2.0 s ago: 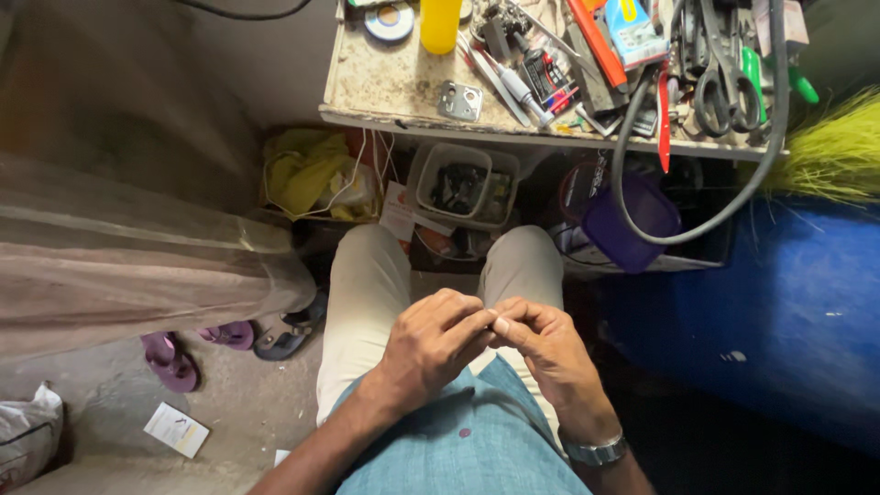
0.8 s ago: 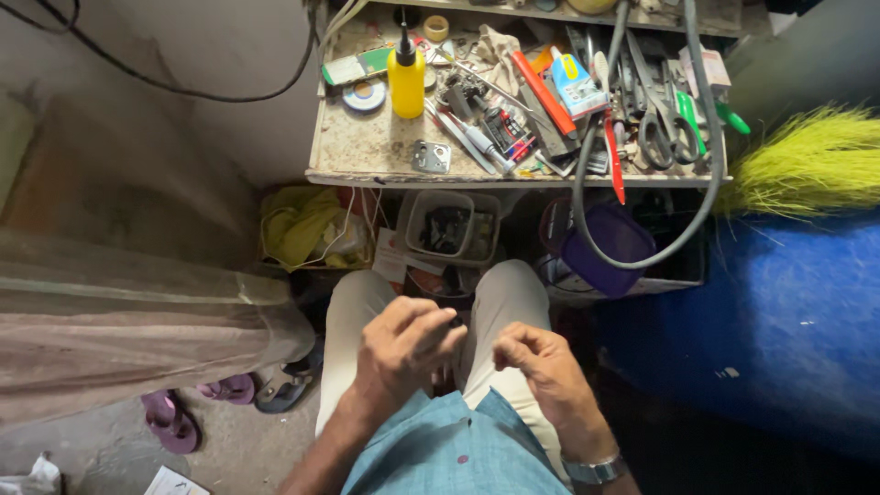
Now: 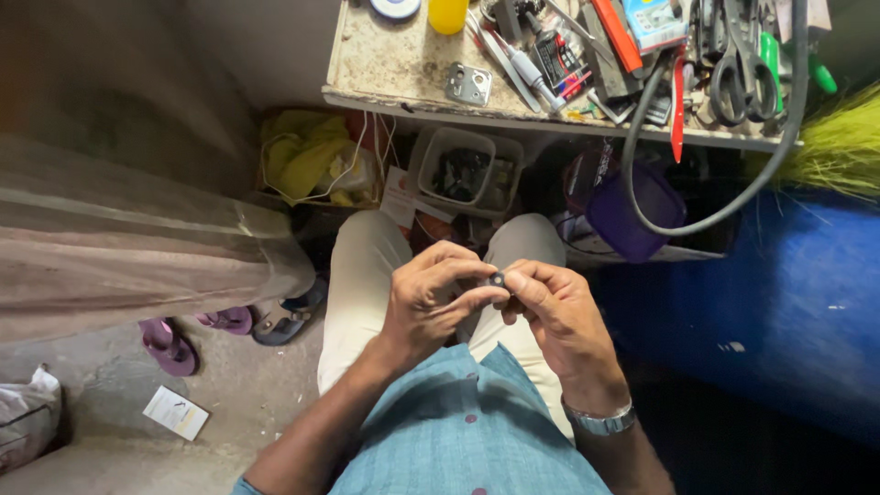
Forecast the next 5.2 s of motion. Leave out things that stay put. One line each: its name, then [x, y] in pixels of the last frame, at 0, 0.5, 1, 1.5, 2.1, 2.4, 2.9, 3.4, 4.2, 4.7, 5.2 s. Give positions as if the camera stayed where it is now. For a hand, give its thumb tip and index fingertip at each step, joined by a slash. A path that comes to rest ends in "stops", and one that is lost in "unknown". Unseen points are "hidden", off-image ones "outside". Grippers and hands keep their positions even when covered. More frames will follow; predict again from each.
small black round lens ring: [496, 279] [488, 270] [407, 72] [407, 61] [407, 48] stops
square metal camera plate with holes: [469, 85] [469, 85] [469, 85] [469, 76] [458, 134] [444, 150] [432, 152] [425, 147] [432, 148] stops
yellow squeeze bottle with black nozzle: [447, 12] [447, 12] [447, 12] [447, 12] [447, 12] [447, 12] outside [510, 108] [516, 155] stops
left hand: [500, 296]/[492, 269] [488, 284]/[480, 257] [416, 86]/[402, 68] [419, 71]/[401, 56] [442, 145]/[444, 123] [435, 152]/[443, 138] [428, 149]/[431, 131] [420, 142]/[423, 126] [427, 143]/[431, 130] stops
right hand: [514, 276]/[500, 288] [508, 270]/[495, 276] [519, 207]/[516, 199] [473, 89]/[485, 51] [479, 129]/[478, 117] [486, 90]/[491, 80] outside [489, 117]/[518, 69] [512, 174]/[513, 118] [509, 174]/[510, 122] [512, 176]/[504, 123]

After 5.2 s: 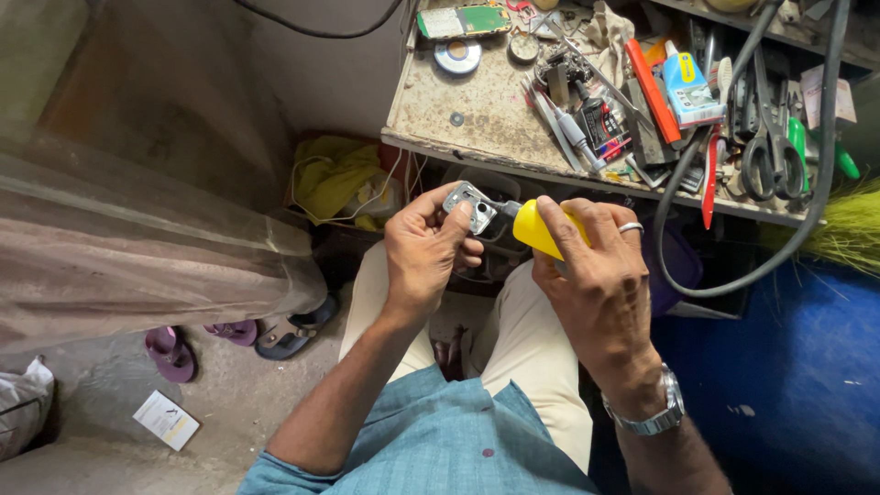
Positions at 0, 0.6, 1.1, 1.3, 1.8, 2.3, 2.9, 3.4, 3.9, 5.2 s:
square metal camera plate with holes: [469, 208] [470, 206] [468, 202] [466, 200] [462, 199] [455, 198] [452, 199] [466, 205] [465, 221] [460, 216]
yellow squeeze bottle with black nozzle: [546, 230] [545, 230] [548, 229] [553, 229] [529, 105] [525, 78] [510, 81] stops
left hand: [466, 203]/[470, 187] [466, 203]/[471, 186] [463, 197]/[467, 182] [461, 195]/[467, 180] [457, 193]/[463, 180] [450, 194]/[454, 180] [448, 198]/[450, 181] [460, 217]/[465, 185] [447, 234]/[467, 191] [443, 230]/[459, 180]
right hand: [544, 244]/[543, 199] [544, 243]/[544, 199] [543, 243]/[552, 196] [536, 246]/[555, 194] [510, 124]/[537, 79] [489, 95]/[555, 38] [495, 164]/[528, 111] [482, 237]/[473, 190] [493, 239]/[474, 206] [603, 99]/[616, 92]

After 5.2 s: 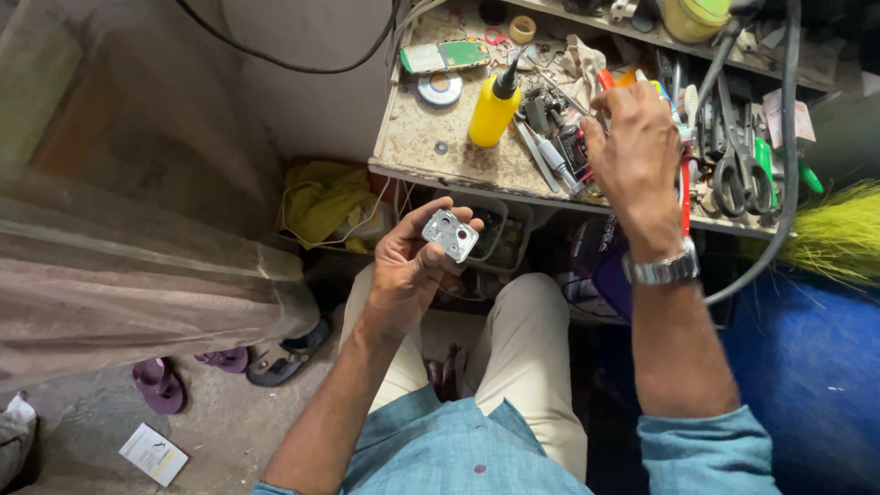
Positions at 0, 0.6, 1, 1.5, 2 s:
square metal camera plate with holes: [450, 235] [452, 228] [457, 218] stops
gray-handled precision tool: [550, 153] [525, 186] [509, 208] [488, 235] [480, 239]
left hand: [433, 249]/[447, 201] [434, 245]/[449, 194] [442, 230]/[453, 184] [446, 234]/[454, 190] [451, 230]/[454, 189]
right hand: [582, 121]/[593, 114] [549, 155]/[570, 147] [536, 184]/[536, 171] [474, 236]/[472, 210] [470, 235]/[468, 212]

